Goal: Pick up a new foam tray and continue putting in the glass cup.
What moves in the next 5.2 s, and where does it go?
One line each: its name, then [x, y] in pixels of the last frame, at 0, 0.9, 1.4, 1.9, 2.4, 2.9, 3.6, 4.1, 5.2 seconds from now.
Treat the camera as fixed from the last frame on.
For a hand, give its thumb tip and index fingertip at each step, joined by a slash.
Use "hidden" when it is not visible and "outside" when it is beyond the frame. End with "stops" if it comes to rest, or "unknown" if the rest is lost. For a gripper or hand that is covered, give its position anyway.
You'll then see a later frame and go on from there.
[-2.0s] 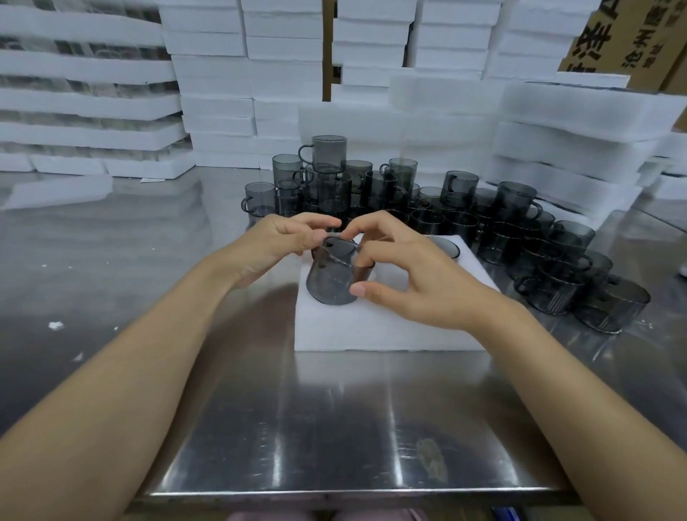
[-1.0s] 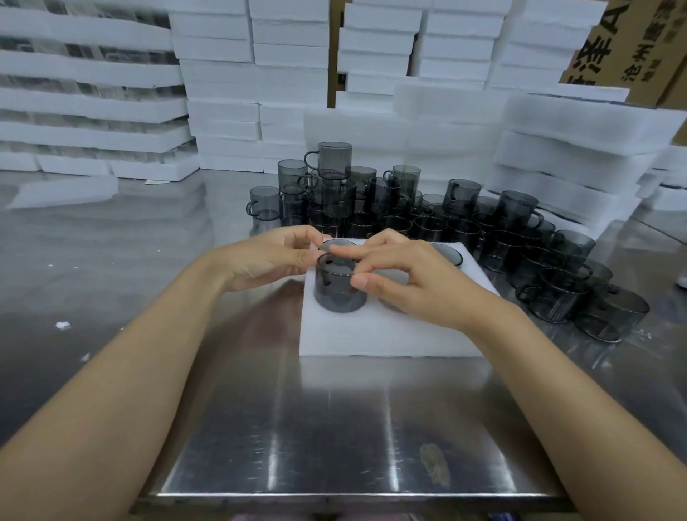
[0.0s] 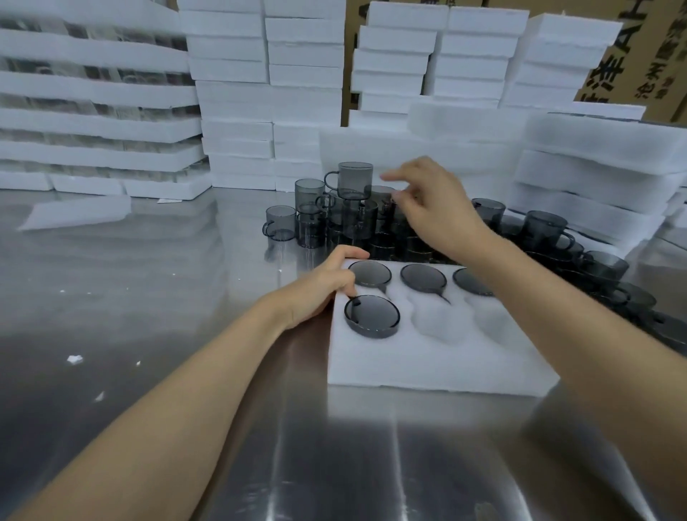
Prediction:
smoky glass cup: [354, 179] [428, 229] [446, 231] [476, 255] [443, 300] [436, 311] [434, 315] [433, 315] [444, 309]
smoky glass cup: [359, 217] [359, 217] [359, 217] [359, 217] [359, 217] [359, 217] [359, 217] [369, 214] [561, 255]
left hand: [354, 295]/[374, 263] [352, 281]/[372, 246] [351, 280]/[362, 274] [350, 277]/[363, 275] [373, 262]/[385, 277] [305, 258]/[316, 236] [344, 221]/[347, 193] [348, 228]/[352, 218] [454, 250]/[436, 172]
right hand: [396, 192]/[379, 178] [433, 239]/[441, 233] [450, 239]/[452, 226] [470, 223]/[475, 241] [413, 301]/[437, 300] [406, 324]/[385, 275] [412, 342]/[384, 274] [406, 348]/[383, 278] [464, 255]/[476, 199]

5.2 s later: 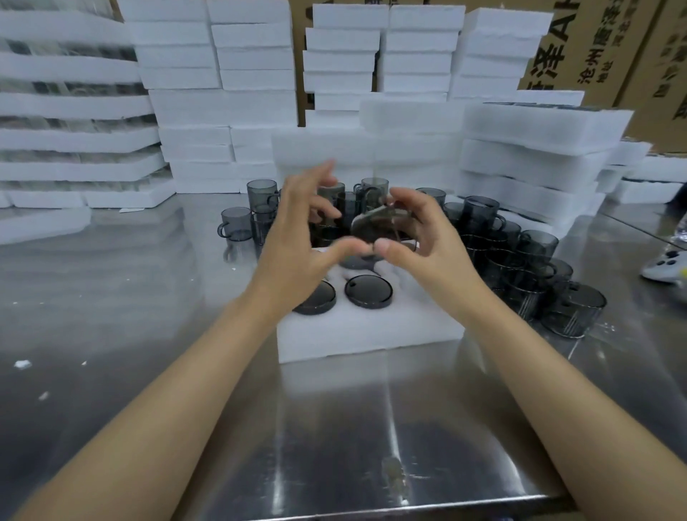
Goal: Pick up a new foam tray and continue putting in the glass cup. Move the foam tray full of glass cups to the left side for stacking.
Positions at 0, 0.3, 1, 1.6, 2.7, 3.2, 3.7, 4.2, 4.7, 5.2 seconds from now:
white foam tray: [369, 307] [369, 307] [369, 307] [369, 307] [370, 286] [181, 129] [140, 231] [187, 219] [193, 214] [193, 214]
smoky glass cup: [316, 298] [316, 298] [316, 298] [316, 298] [309, 281] [140, 167] [160, 229] [196, 213] [203, 208] [203, 208]
smoky glass cup: [368, 291] [368, 291] [368, 291] [368, 291] [371, 279] [179, 114] [176, 214] [214, 201] [220, 197] [220, 197]
smoky glass cup: [381, 229] [414, 230] [425, 276] [424, 285] [429, 277] [211, 66] [188, 202] [228, 191] [232, 188] [232, 188]
left hand: [367, 236]/[339, 165] [262, 209]/[260, 190] [260, 226]/[274, 218] [269, 237]/[265, 267] [298, 288]/[302, 307] [131, 177]/[140, 185] [148, 229]/[93, 260] [197, 223]/[164, 233] [216, 234]/[208, 204] [316, 151]/[308, 133]
right hand: [375, 240]/[387, 188] [417, 214]/[406, 188] [411, 295]/[394, 254] [398, 284]/[377, 258] [429, 269]/[413, 228] [412, 239]/[393, 221] [359, 291]/[344, 292] [344, 298]/[331, 304] [343, 277]/[337, 284] [336, 268]/[337, 279]

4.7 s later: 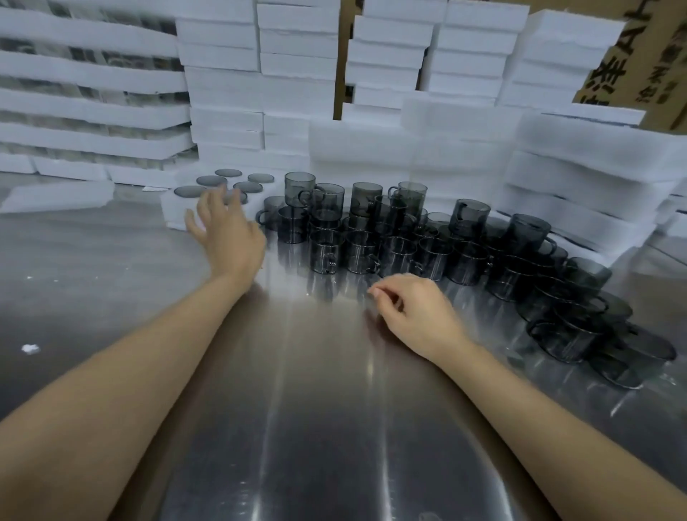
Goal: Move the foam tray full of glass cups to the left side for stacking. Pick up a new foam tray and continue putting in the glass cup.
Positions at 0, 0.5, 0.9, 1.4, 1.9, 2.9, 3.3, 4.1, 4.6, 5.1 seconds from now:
white foam tray: [360, 142] [370, 143] [359, 112] [408, 281] [382, 318] [411, 320] stops
smoky glass cup: hidden hidden hidden hidden hidden [407, 195] [386, 216] [364, 220] [351, 250] [347, 265]
left hand: [244, 226]/[239, 193] [354, 148]/[348, 128] [356, 143]/[354, 126] [406, 312]/[389, 286] [310, 246]/[325, 248] [336, 259]/[342, 243] [341, 263]/[344, 245] [329, 259]/[336, 234] [317, 262]/[333, 233] [322, 248]/[338, 240]
right hand: [377, 289]/[368, 294] [368, 277]/[366, 288] [371, 274]/[366, 283] [486, 253]/[477, 249] [460, 257]/[446, 245] [419, 218]/[424, 211] [409, 230]/[399, 221] [372, 241]/[368, 238] [362, 251]/[350, 239] [331, 286]/[322, 252]

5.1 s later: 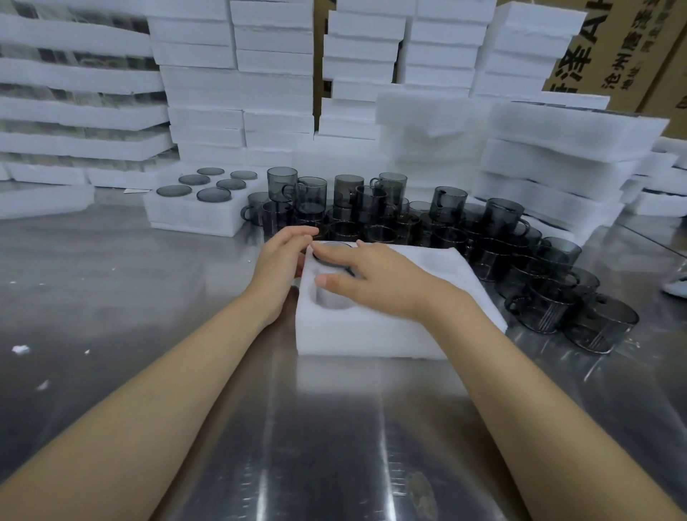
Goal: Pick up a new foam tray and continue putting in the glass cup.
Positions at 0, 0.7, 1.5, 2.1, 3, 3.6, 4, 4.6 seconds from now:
white foam tray: [391, 303] [396, 299] [394, 299] [392, 301] [392, 301] [392, 301] [389, 302] [359, 297]
smoky glass cup: [332, 254] [305, 253] stops
smoky glass cup: hidden [472, 221] [447, 185] [422, 208] [383, 243] [379, 255] [378, 255] [353, 255]
smoky glass cup: hidden hidden hidden hidden hidden hidden [304, 232] [266, 191]
left hand: [306, 239]/[321, 230] [310, 239]/[314, 229] [313, 237]/[307, 217] [314, 240]/[305, 220] [313, 241]/[308, 222] [278, 232]/[283, 210] [298, 246]/[305, 233] [268, 202]/[271, 197]
right hand: [316, 274]/[306, 242] [469, 245]/[463, 215] [437, 195]/[440, 181] [443, 190]/[430, 208] [374, 252]/[381, 235] [360, 283]/[363, 231] [362, 271]/[358, 249] [450, 248]/[432, 252]

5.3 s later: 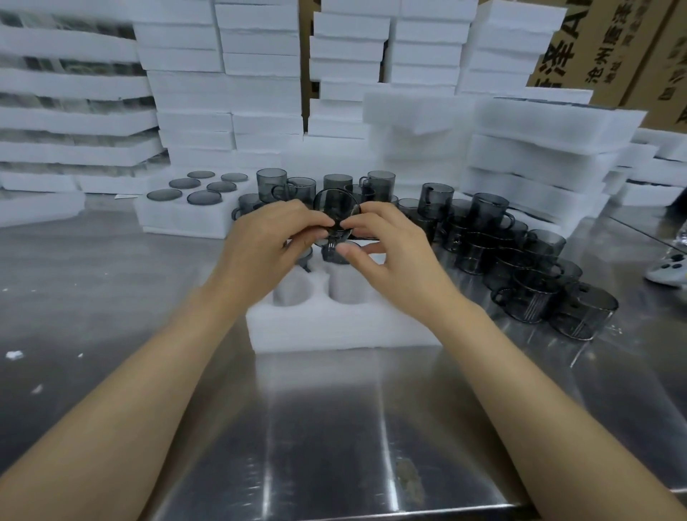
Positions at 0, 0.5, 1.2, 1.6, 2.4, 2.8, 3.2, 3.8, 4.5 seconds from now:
smoky glass cup: [335, 213] [367, 207] [399, 229] [395, 238] [385, 249] stops
smoky glass cup: [301, 191] [301, 191] [301, 191] [301, 191] [301, 191] [301, 193] [304, 196] [237, 182] [348, 233]
left hand: [321, 224]/[327, 216] [304, 219]/[305, 164] [239, 220]/[239, 210] [238, 225]/[246, 225] [271, 210]/[259, 195] [296, 204]/[298, 182] [299, 208]/[292, 201] [252, 203]/[251, 197] [317, 225]/[301, 197]
right hand: [342, 244]/[342, 224] [381, 205]/[381, 221] [390, 224]/[401, 206] [380, 242]/[393, 203] [359, 267]/[365, 240] [358, 271]/[365, 239] [359, 272]/[366, 238] [361, 269]/[367, 231] [344, 263]/[360, 254]

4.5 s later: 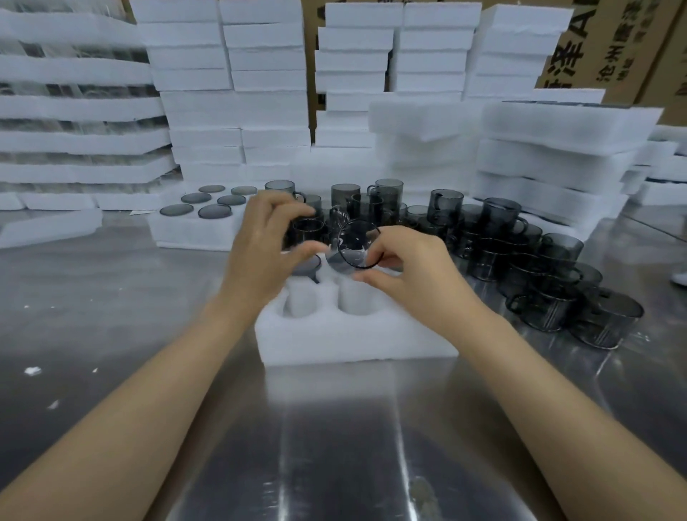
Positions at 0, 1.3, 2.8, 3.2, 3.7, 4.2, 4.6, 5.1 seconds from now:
smoky glass cup: [355, 244] [292, 289] [297, 298] stops
smoky glass cup: [499, 216] [499, 216] [499, 215] [492, 217] [442, 189] [390, 234] [358, 283] [354, 297]
left hand: [324, 236]/[308, 209] [295, 248]/[302, 253] stops
right hand: [352, 274]/[368, 264] [295, 300]/[306, 296] [491, 228]/[510, 219] [479, 237]/[487, 238] [466, 168]/[437, 170] [385, 234]/[386, 182] [349, 299]/[335, 255] [337, 338]/[321, 267]

